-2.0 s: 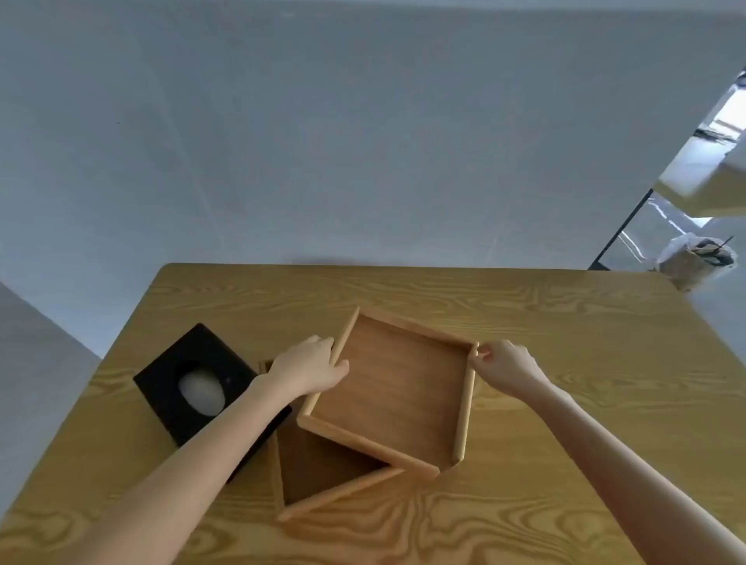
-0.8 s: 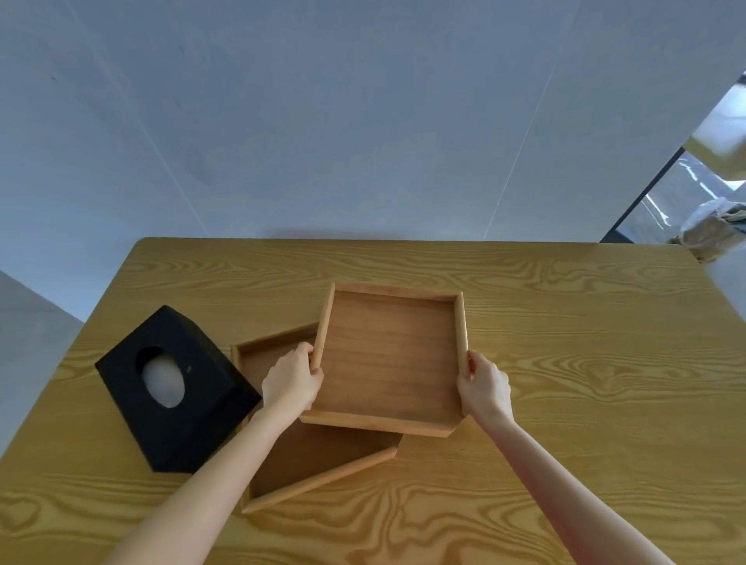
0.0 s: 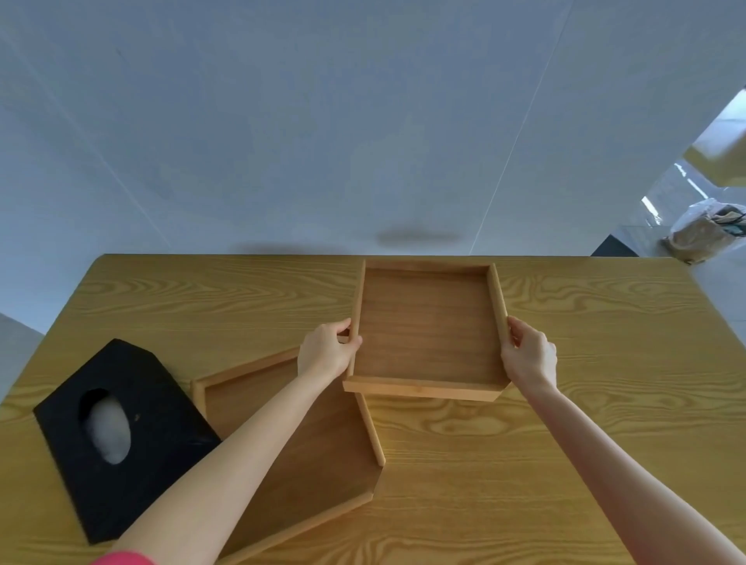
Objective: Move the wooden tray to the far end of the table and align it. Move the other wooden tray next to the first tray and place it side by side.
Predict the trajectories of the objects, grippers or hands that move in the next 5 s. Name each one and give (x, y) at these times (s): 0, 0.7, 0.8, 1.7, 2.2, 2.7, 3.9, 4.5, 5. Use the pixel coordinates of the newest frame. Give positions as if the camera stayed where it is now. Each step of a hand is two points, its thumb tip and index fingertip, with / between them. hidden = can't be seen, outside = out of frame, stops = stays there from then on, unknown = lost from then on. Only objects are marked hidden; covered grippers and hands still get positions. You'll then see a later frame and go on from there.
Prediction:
square wooden tray: (427, 330) (431, 321) (430, 320) (381, 303) stops
square wooden tray: (291, 448) (291, 448) (291, 448) (291, 448) (291, 448) (291, 448) (282, 464) (324, 483) (324, 479)
left hand: (360, 331)/(348, 312) (369, 326)/(359, 311) (369, 327)/(359, 311) (323, 313)/(312, 298) (326, 314)/(313, 295) (262, 362)/(255, 333) (206, 409)/(211, 367) (216, 426)/(222, 389) (218, 485)/(206, 449)
right hand: (509, 335)/(503, 321) (505, 320)/(501, 310) (504, 320)/(501, 308) (448, 309)/(446, 294) (438, 324)/(448, 293) (334, 388)/(336, 365) (323, 405)/(327, 397) (379, 460)/(382, 448) (383, 461)/(388, 452)

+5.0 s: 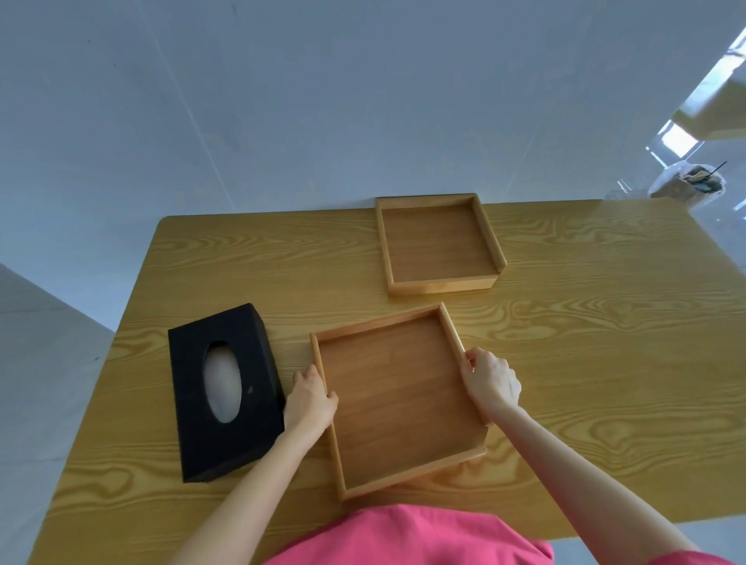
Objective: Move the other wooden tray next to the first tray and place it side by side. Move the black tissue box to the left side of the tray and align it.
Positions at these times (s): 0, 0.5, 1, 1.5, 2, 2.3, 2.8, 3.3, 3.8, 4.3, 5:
square wooden tray: (396, 397) (379, 353) (337, 286) (314, 255) (317, 258) (321, 260) (321, 253) stops
left hand: (333, 387)/(312, 364) (309, 335)/(290, 314) (267, 268)/(250, 243) (252, 232)/(234, 212) (262, 232)/(249, 218) (268, 237)/(255, 224) (305, 260)/(291, 228) (327, 297)/(325, 262) (324, 298)/(324, 261) (303, 294)/(297, 266) (221, 345)/(216, 303)
right hand: (468, 356)/(467, 353) (451, 317)/(453, 310) (407, 256)/(409, 252) (375, 227)/(378, 228) (371, 229)/(376, 233) (375, 233)/(378, 231) (363, 247)/(367, 224) (358, 290)/(376, 236) (362, 293)/(377, 239) (324, 301)/(338, 258) (235, 381)/(258, 344)

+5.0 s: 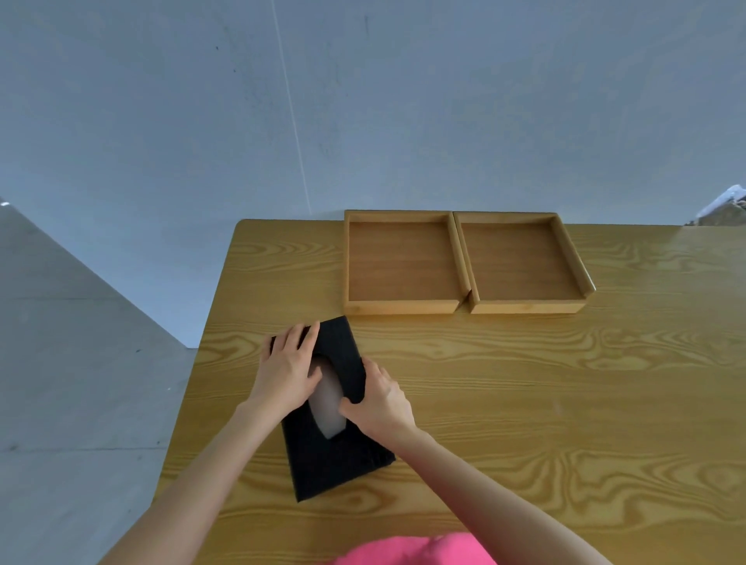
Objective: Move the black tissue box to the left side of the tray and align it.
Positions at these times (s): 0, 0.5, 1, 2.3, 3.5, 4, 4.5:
black tissue box: (329, 403) (383, 383) (388, 386) (329, 311) (286, 257) (284, 247) (282, 232)
left hand: (320, 358)/(314, 315) (347, 368)/(315, 342) (348, 373)/(317, 347) (266, 305)/(252, 293) (262, 255)/(238, 232) (280, 273)/(258, 231) (276, 260)/(256, 215)
right hand: (341, 398)/(357, 360) (399, 366)/(387, 330) (438, 370)/(456, 332) (383, 287)/(381, 284) (308, 256)/(316, 222) (304, 259)/(310, 222) (300, 244)/(306, 208)

